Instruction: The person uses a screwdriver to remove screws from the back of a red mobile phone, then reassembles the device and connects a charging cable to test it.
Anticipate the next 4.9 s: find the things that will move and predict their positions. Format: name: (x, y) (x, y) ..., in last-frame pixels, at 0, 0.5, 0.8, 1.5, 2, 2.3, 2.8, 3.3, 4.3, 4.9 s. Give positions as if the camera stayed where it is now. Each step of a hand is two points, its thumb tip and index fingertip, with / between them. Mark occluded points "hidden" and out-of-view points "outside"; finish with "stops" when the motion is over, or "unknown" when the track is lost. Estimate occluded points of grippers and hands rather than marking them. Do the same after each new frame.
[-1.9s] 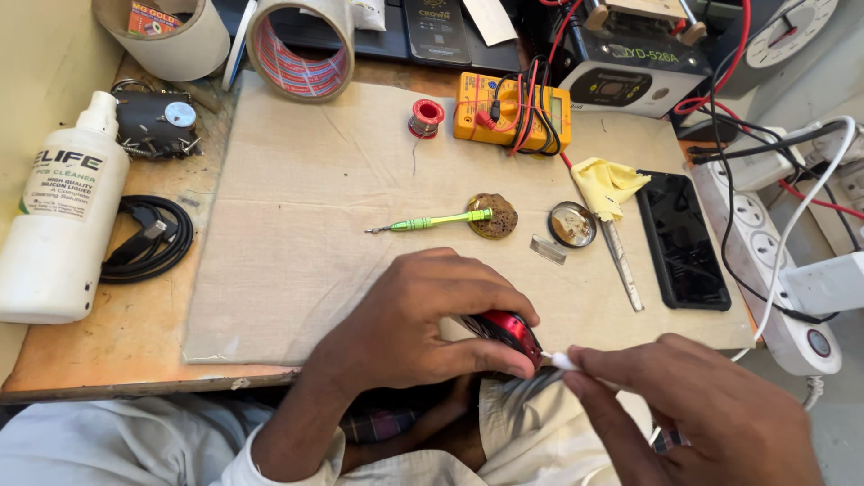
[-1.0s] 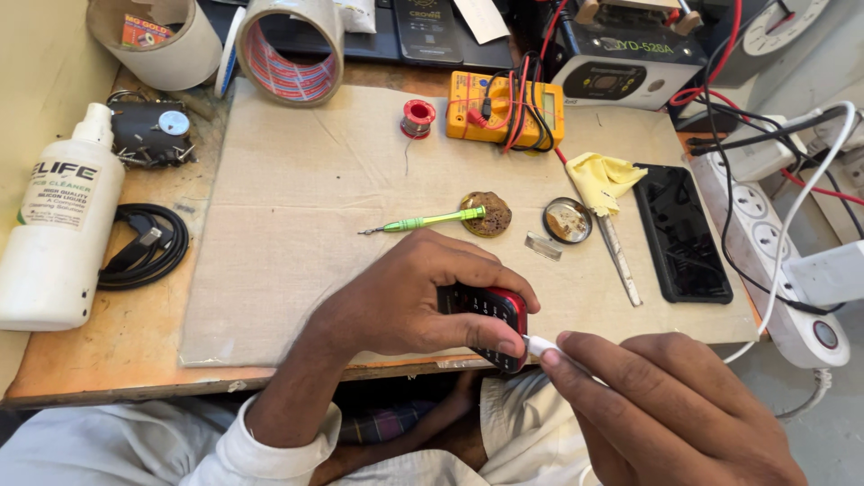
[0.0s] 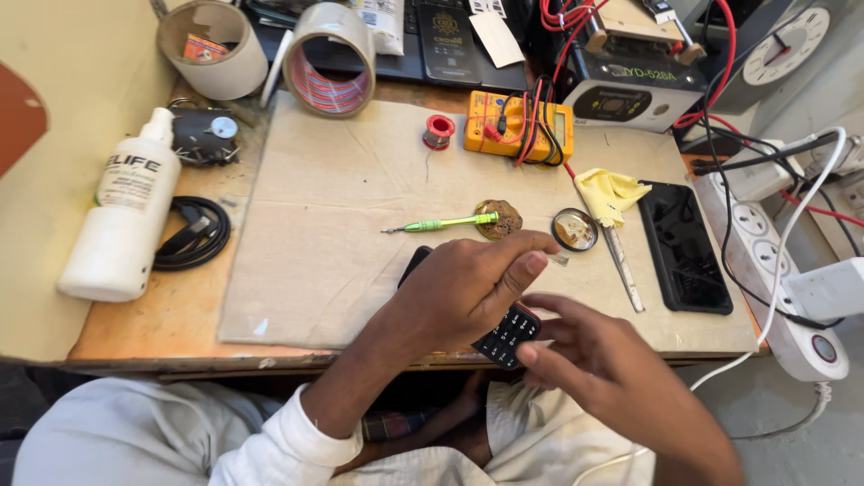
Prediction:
red and black keypad phone: (483, 316) (428, 245) (425, 245) (434, 247) (453, 238) stops
white charging cable: (607, 463) (482, 356) (464, 361) (479, 374) (482, 375) (479, 377) stops
left hand: (540, 258)/(549, 249) (395, 220)/(398, 170) (392, 225)/(388, 167) (405, 228)/(394, 169) (438, 282)/(433, 198) (436, 279)/(430, 197) (435, 281)/(428, 196) (433, 283)/(426, 197) (431, 279)/(426, 197) (438, 277)/(424, 197)
right hand: (525, 354)/(515, 306) (472, 292)/(446, 263) (456, 271)/(423, 245) (463, 273)/(433, 249) (477, 271)/(453, 238) stops

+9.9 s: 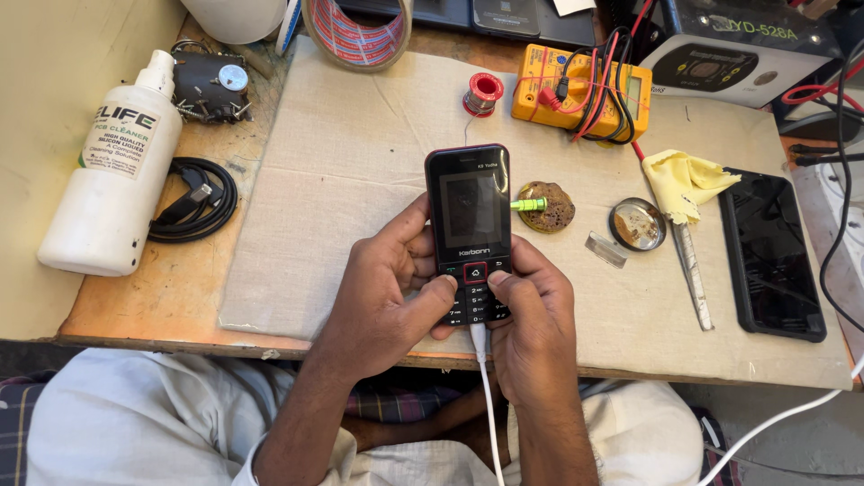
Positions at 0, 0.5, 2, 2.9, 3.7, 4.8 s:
red and black keypad phone: (471, 235) (473, 237) (443, 236) (477, 242) stops
left hand: (450, 278)/(453, 185) (454, 284)/(457, 189) (430, 285)/(439, 205) (458, 288)/(465, 196) (457, 287)/(458, 192) (454, 287)/(453, 192)
right hand: (497, 278)/(471, 240) (498, 278)/(472, 242) (477, 279)/(451, 240) (499, 279)/(473, 244) stops

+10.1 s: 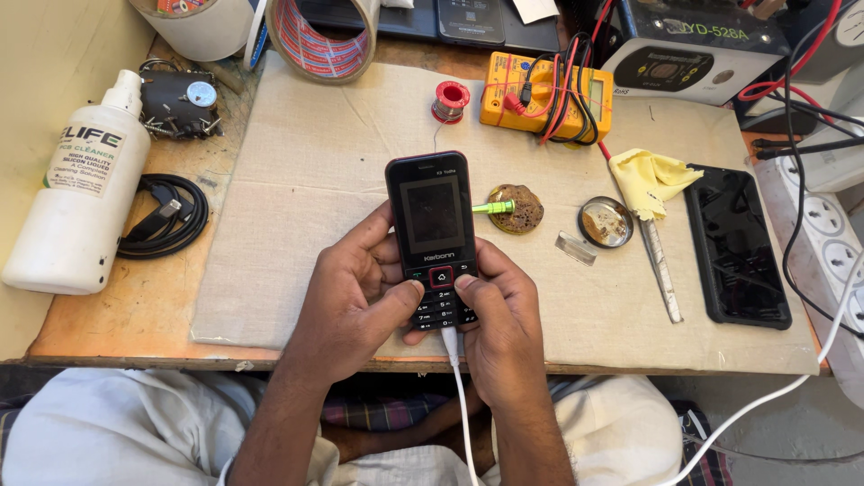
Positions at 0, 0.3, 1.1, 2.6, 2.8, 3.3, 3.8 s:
red and black keypad phone: (433, 242) (433, 243) (432, 242) (348, 250) (484, 390) outside outside
white charging cable: (462, 404) (463, 403) (461, 400) outside outside hidden hidden
left hand: (417, 285)/(419, 195) (416, 287)/(420, 196) (415, 287)/(422, 200) (337, 179)/(372, 158) (502, 304)/(517, 263) (268, 203)/(329, 206) (338, 229)/(351, 243)

